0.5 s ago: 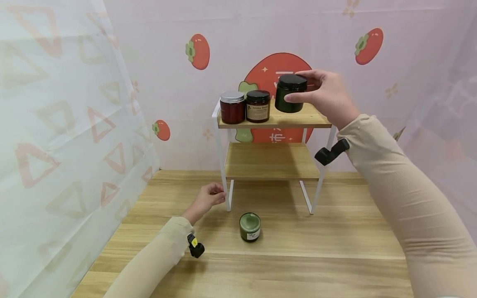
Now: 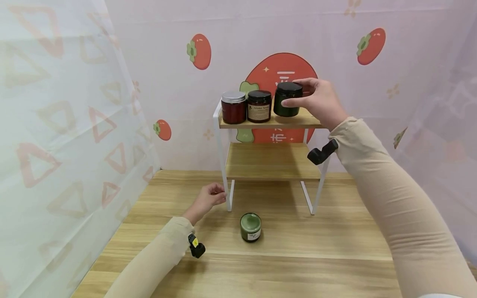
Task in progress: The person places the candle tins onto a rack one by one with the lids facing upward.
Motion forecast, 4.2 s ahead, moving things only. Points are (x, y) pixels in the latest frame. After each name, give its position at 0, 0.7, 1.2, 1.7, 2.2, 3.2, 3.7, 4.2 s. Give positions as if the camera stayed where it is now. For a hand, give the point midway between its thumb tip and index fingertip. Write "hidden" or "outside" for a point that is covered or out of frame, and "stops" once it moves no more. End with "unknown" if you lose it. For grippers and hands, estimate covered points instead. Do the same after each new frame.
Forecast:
right hand: (287, 92) (284, 97) (285, 98) (285, 96) (292, 84) (277, 128) (261, 172) (252, 203)

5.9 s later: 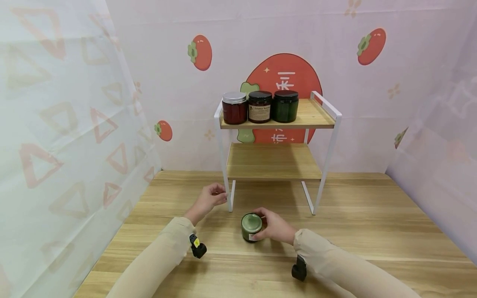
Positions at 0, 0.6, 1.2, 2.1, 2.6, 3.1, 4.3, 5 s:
green candle jar with white label: (252, 228) (252, 227) (256, 225) (270, 199) (268, 202) (279, 187) (321, 78) (319, 90)
right hand: (251, 228) (250, 230) (255, 227) (266, 197) (267, 198) (278, 183) (324, 70) (320, 83)

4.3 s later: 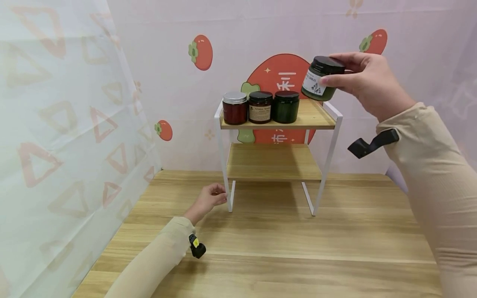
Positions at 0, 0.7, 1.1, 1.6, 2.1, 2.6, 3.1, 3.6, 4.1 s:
green candle jar with white label: (322, 79) (320, 91) (316, 98) (313, 104) stops
right hand: (325, 71) (321, 84) (315, 90) (312, 97) stops

